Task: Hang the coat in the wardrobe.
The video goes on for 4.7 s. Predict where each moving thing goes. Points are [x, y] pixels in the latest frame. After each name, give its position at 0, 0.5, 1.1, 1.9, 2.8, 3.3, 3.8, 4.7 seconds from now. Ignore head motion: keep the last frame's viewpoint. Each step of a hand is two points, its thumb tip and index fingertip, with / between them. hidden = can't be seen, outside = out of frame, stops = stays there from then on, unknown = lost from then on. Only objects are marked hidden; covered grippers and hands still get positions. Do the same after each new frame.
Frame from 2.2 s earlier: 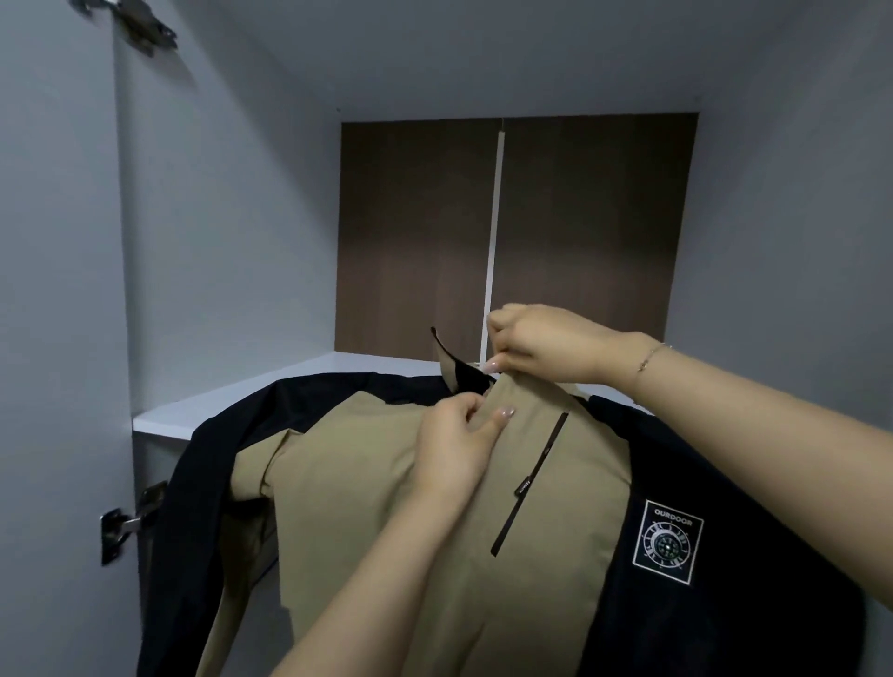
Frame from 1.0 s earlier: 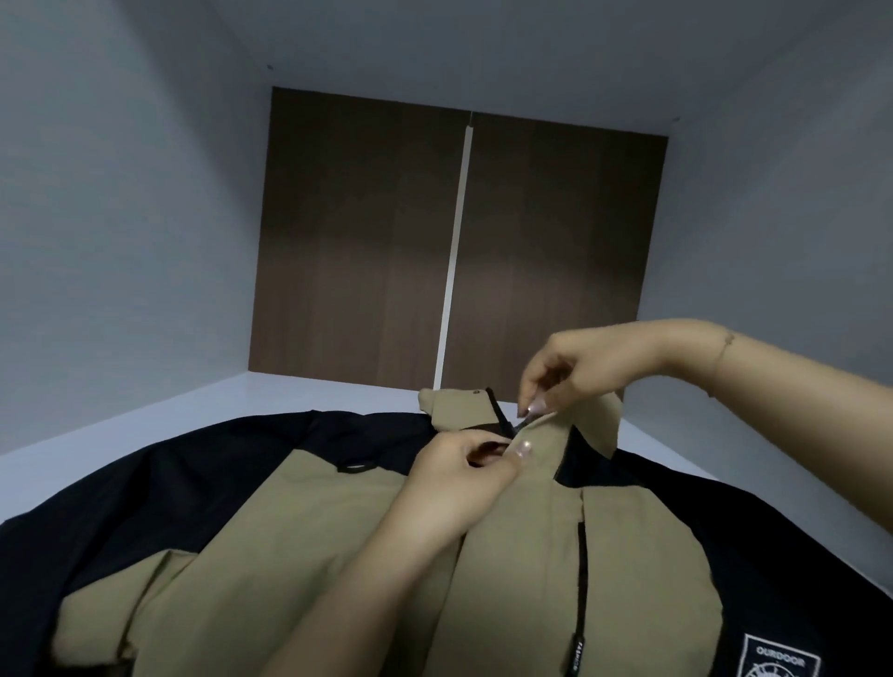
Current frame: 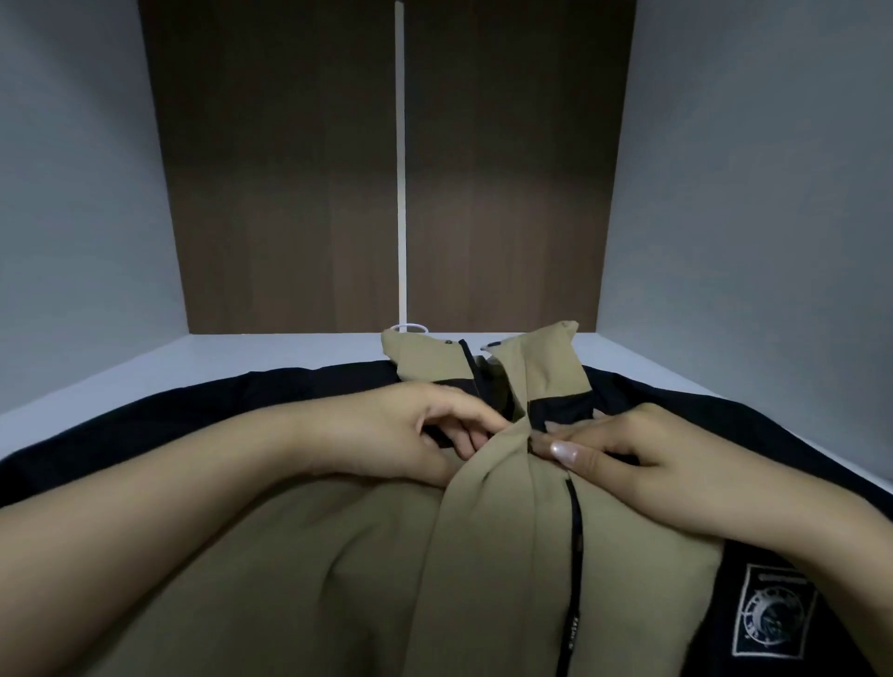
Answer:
tan and black coat: [446, 551] [447, 562] [442, 564] [457, 554] [477, 523] [482, 528] [488, 505] [481, 482]
left hand: [467, 472]/[526, 446] [482, 461]/[552, 463] [474, 515]/[496, 459] [496, 365]/[473, 385] [526, 381]/[515, 406] [515, 424]/[526, 402] [508, 334]/[506, 326] [478, 292]/[484, 289]
right hand: [550, 448]/[557, 480] [583, 451]/[580, 466] [498, 500]/[544, 460] [472, 451]/[513, 446] [486, 452]/[515, 442] [511, 439]/[521, 449] [523, 428]/[519, 452] [473, 348]/[491, 375]

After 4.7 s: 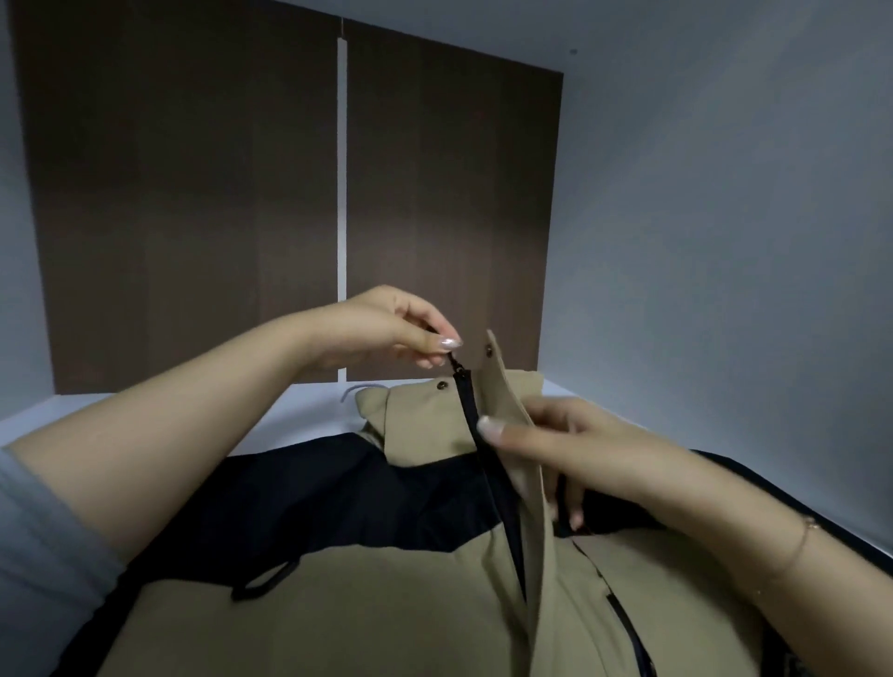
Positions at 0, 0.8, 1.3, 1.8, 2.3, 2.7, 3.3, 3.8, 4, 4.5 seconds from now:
tan and black coat: [481, 579] [471, 592] outside hidden hidden hidden outside outside outside outside
white wire hanger: [360, 389] [414, 386] [373, 403] hidden hidden outside outside [629, 620] [638, 629] outside
left hand: [454, 350]/[459, 346] [398, 421]/[397, 433] [335, 607]/[326, 613] unknown
right hand: [471, 423]/[485, 448] [515, 436]/[481, 427] [715, 540]/[651, 494] unknown

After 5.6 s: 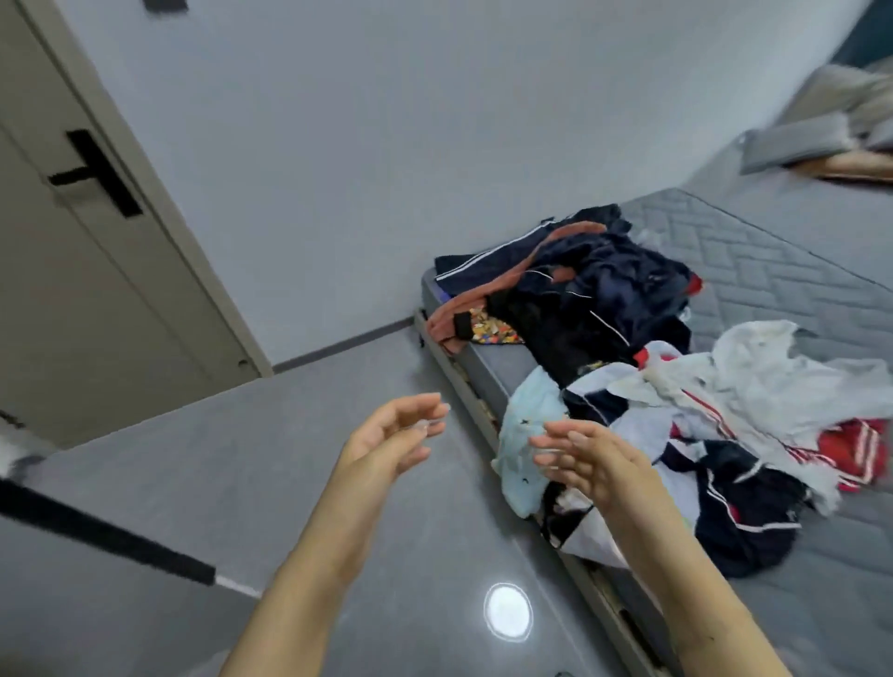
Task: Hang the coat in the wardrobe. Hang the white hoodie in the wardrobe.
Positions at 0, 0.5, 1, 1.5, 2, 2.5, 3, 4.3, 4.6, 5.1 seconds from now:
white hoodie with red stripes: [767, 391] [767, 391] [767, 391] [767, 391] [764, 384] [789, 355] [783, 344] [816, 357] [771, 297] [815, 297]
left hand: [412, 430]/[431, 406] [829, 410]/[816, 397] [831, 331]/[846, 328] [804, 333]/[807, 333] [732, 390]/[735, 405] [762, 351]/[768, 352] [766, 325]/[761, 332] [839, 291]/[844, 294] [812, 233]/[821, 226] [814, 262]/[806, 289]
right hand: [557, 436]/[533, 432] outside outside outside/[884, 345] [822, 381]/[812, 376] [812, 401]/[793, 405] [823, 350]/[802, 344] [880, 341]/[828, 354] [866, 267]/[839, 267] [847, 316]/[868, 311]

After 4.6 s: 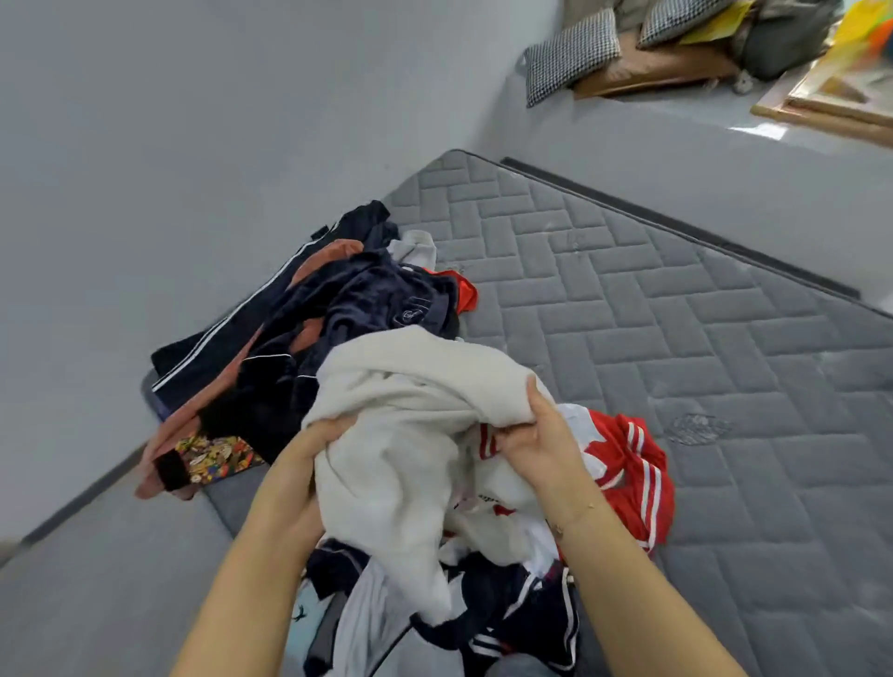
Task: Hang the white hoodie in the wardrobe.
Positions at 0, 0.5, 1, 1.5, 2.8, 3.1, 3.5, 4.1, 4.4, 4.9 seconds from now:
white hoodie with red stripes: [419, 447] [477, 427] [457, 461] [452, 453] [500, 532] [495, 522] [493, 535] [496, 558] [401, 613] outside
left hand: [358, 423]/[376, 398] [416, 428]/[439, 448] [437, 461]/[447, 444] [340, 428]/[372, 436] [479, 510]/[464, 494] [513, 585]/[511, 590] [446, 543]/[442, 529] [415, 540]/[415, 553] [305, 559]/[308, 573] outside
right hand: [521, 376]/[499, 372] [474, 516]/[488, 518] [500, 459]/[507, 439] [549, 357]/[545, 360] [592, 537]/[585, 533] [552, 530]/[550, 522] [501, 564]/[505, 562] [569, 574]/[569, 568] [470, 639]/outside outside

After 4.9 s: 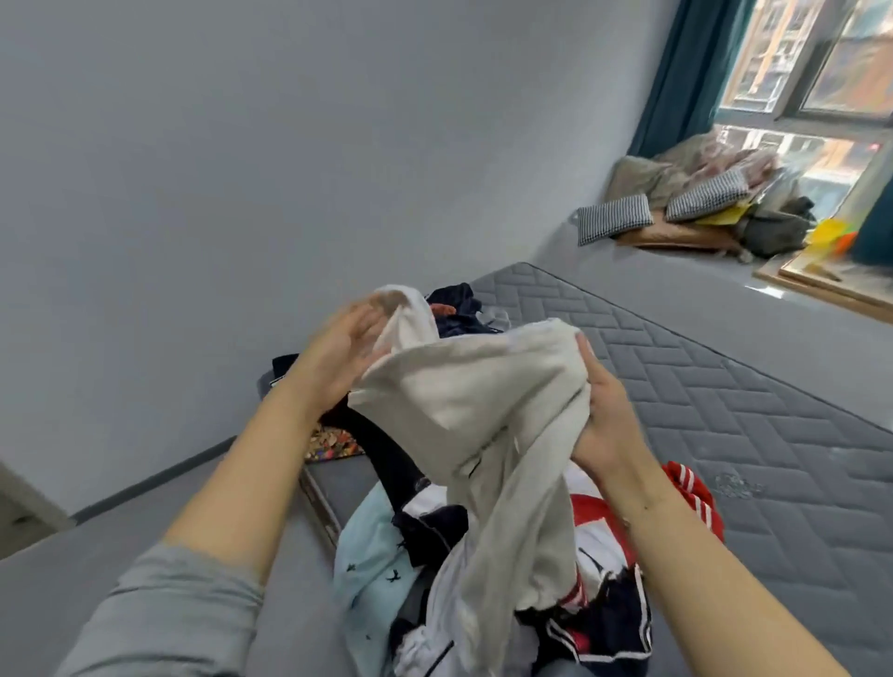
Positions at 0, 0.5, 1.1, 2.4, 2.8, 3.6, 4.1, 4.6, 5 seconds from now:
white hoodie with red stripes: [502, 440] [441, 482] [409, 507] outside hidden hidden hidden hidden hidden
left hand: [372, 304]/[388, 300] [418, 603]/[423, 588] [317, 517]/[325, 524] outside unknown
right hand: [562, 341]/[516, 345] [442, 306]/[451, 295] [434, 354]/[401, 365] outside unknown

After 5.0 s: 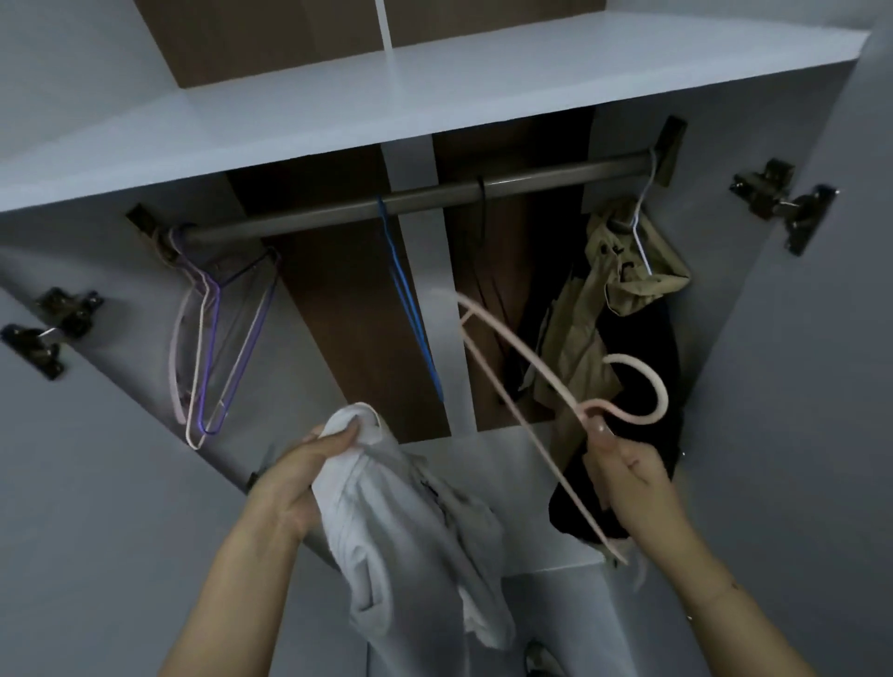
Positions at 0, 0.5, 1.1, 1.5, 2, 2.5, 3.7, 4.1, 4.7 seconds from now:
white hoodie with red stripes: [405, 537] outside outside outside [633, 672] [538, 661] outside outside outside
pink plastic hanger: [558, 412] outside outside [572, 634] [619, 541] [502, 417] [425, 647] [402, 571] [392, 589]
left hand: [367, 424]/[370, 423] [271, 498]/[295, 497] [364, 502]/[384, 507] [439, 539]/[442, 504] [588, 564]/[543, 490] [462, 439]/[469, 431] outside [341, 596]/[346, 628] outside
right hand: [595, 418]/[614, 479] outside outside [588, 621]/outside [659, 560]/[710, 633] [636, 530]/[677, 459] [500, 498]/[511, 521] [542, 546]/[538, 533] [572, 537]/[615, 552]

